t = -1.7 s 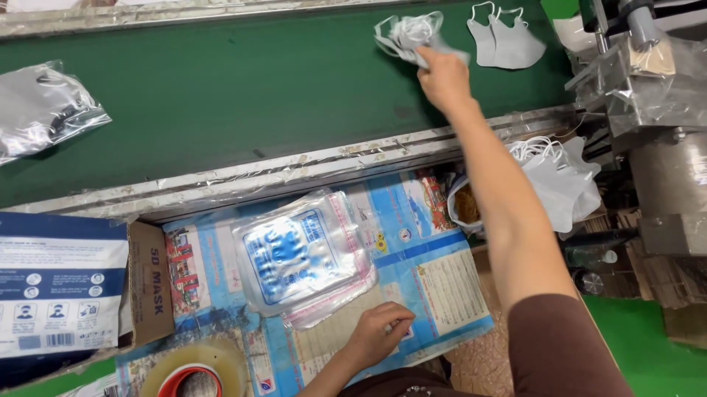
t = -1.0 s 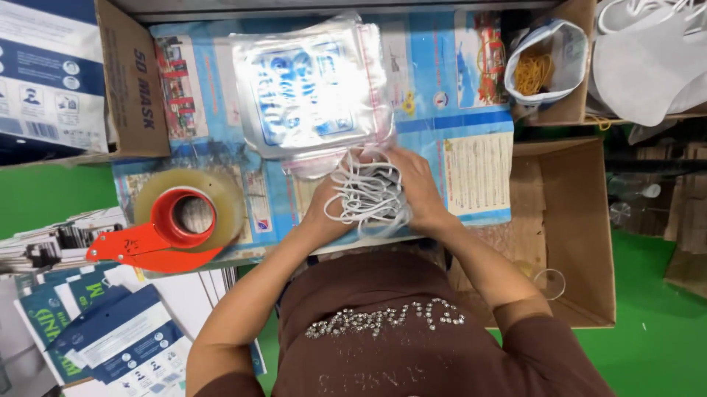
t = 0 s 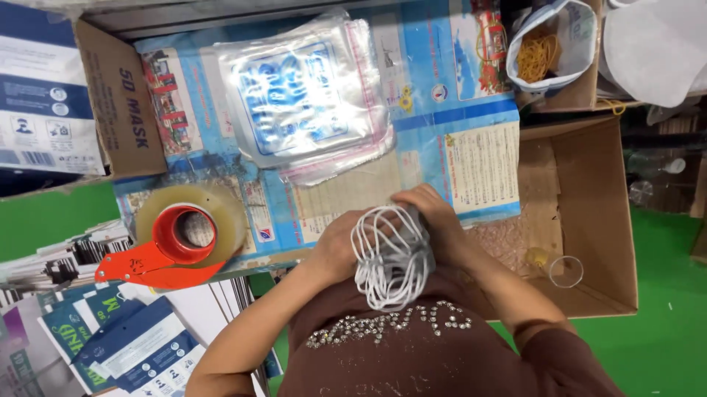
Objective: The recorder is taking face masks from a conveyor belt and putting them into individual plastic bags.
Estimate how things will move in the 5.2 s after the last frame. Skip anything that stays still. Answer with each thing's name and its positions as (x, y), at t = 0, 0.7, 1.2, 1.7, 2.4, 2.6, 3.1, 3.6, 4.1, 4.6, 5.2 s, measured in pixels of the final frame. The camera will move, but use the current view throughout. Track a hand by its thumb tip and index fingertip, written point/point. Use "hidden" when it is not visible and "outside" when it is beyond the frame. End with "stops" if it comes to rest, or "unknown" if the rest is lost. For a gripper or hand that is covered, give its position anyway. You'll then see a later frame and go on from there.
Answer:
stack of grey face masks: (392, 254) (407, 255) (417, 213) (418, 89) (421, 210) (390, 212) (386, 216) (384, 212) (394, 240) (394, 214) (410, 257)
clear plastic bag: hidden hidden hidden (295, 90) (357, 234) (368, 224) (376, 216) (370, 217) (381, 245) (392, 212) (412, 254)
left hand: (386, 242)/(396, 221) (390, 243)/(401, 216) (373, 190)/(379, 164) (338, 87)/(333, 84) (375, 233)/(373, 205) (389, 235)/(389, 207) (382, 211)/(375, 193) (371, 216)/(370, 193) (382, 226)/(364, 155) (377, 199)/(387, 161) (378, 212)/(400, 190)
right hand: (400, 230)/(396, 199) (401, 231)/(390, 195) (404, 192)/(397, 164) (400, 124)/(405, 96) (389, 217)/(385, 181) (386, 216)/(371, 194) (417, 193)/(419, 185) (453, 163)/(481, 143) (377, 170)/(369, 150) (596, 205)/(597, 202) (454, 213)/(446, 197)

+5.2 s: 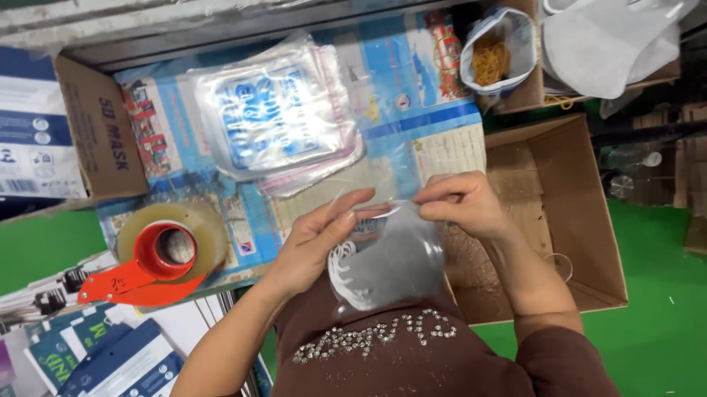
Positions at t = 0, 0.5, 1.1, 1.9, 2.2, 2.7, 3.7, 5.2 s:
stack of grey face masks: (389, 259) (395, 271) (251, 13) outside outside hidden hidden hidden
clear plastic bag: (387, 254) (392, 267) (229, 20) outside outside outside hidden hidden
stack of grey face masks: hidden hidden hidden hidden hidden hidden (258, 154) (297, 217)
left hand: (351, 217)/(372, 195) (326, 249)/(341, 252) (205, 92)/(198, 82) (394, 206)/(397, 203) (401, 207)/(405, 201) (404, 200)/(409, 196) (330, 162)/(327, 129) (344, 242)/(338, 199)
right hand: (428, 214)/(419, 200) (445, 208)/(435, 220) (437, 147)/(433, 132) outside outside outside (390, 149)/(382, 112) (360, 230)/(351, 191)

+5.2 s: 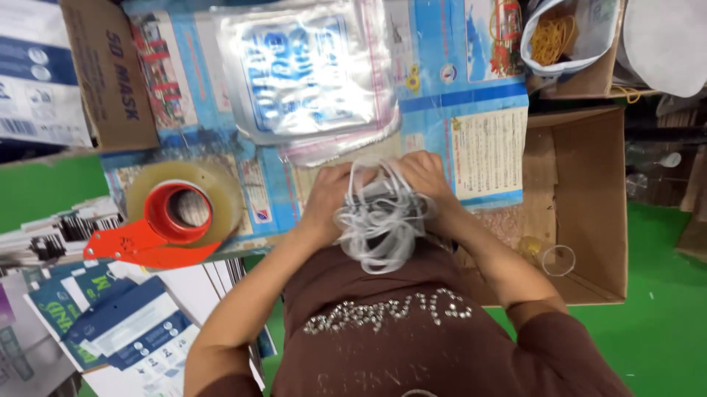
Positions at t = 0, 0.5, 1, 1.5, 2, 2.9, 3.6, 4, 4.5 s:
stack of grey face masks: (381, 215) (390, 172) (385, 235) (439, 75) (417, 96) (383, 213) (396, 214) (377, 240) (368, 251)
clear plastic bag: hidden hidden hidden (298, 80) (288, 74) (381, 201) (408, 196) (387, 216) (380, 229)
left hand: (375, 226)/(376, 180) (348, 209)/(389, 202) (391, 228)/(409, 202) (353, 94)/(341, 75) (346, 94)/(341, 84) (393, 242)/(389, 182) (388, 204)/(373, 194) (383, 209)/(384, 177) (386, 220)/(373, 148)
right hand: (392, 215)/(389, 173) (413, 224)/(412, 182) (398, 218)/(395, 170) (415, 103)/(418, 84) (403, 121)/(407, 91) (392, 221)/(381, 191) (445, 175)/(447, 169) (416, 186)/(417, 171) (382, 162)/(377, 142)

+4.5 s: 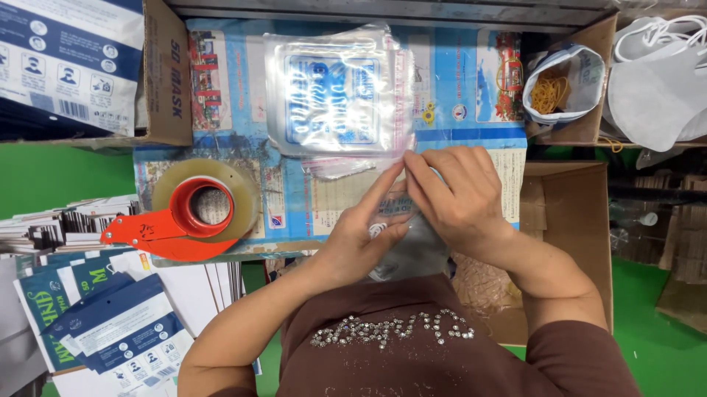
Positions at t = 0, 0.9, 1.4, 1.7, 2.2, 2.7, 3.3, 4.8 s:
stack of grey face masks: (409, 240) (453, 238) (445, 262) (445, 250) (357, 88) outside hidden hidden
clear plastic bag: (407, 232) (456, 230) (443, 257) (443, 248) (351, 80) outside hidden hidden
stack of grey face masks: hidden hidden hidden hidden hidden outside outside (403, 200)
left hand: (407, 228)/(402, 161) (420, 204)/(438, 195) (378, 226)/(395, 225) (374, 227)/(384, 224) (311, 105)/(293, 98) (425, 197)/(429, 189) (422, 195)/(426, 190) (355, 218)/(379, 200)
right hand: (410, 174)/(411, 154) (521, 236)/(526, 213) (485, 228)/(480, 227) (492, 226)/(484, 224) (489, 143)/(494, 123) outside outside (401, 241)/(412, 194)

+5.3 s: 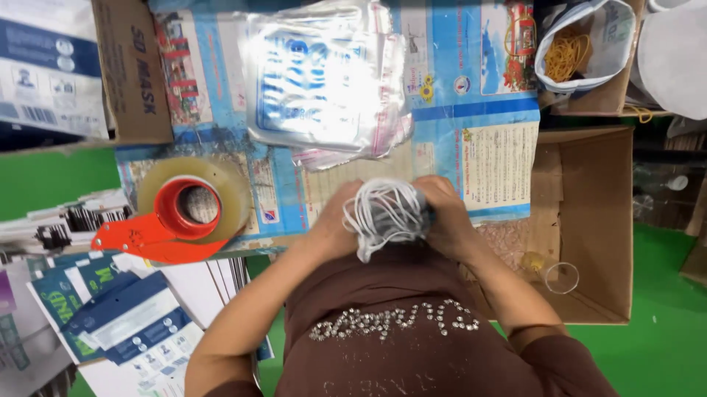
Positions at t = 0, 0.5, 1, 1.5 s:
stack of grey face masks: (389, 215) (407, 249) (427, 93) (433, 135)
clear plastic bag: hidden hidden (314, 87) (323, 119)
left hand: (386, 225)/(392, 199) (384, 240)/(400, 220) (365, 100)/(359, 87) (385, 181)/(386, 170)
right hand: (397, 216)/(400, 184) (407, 211)/(400, 173) (404, 122)/(410, 97) (416, 159)/(421, 116)

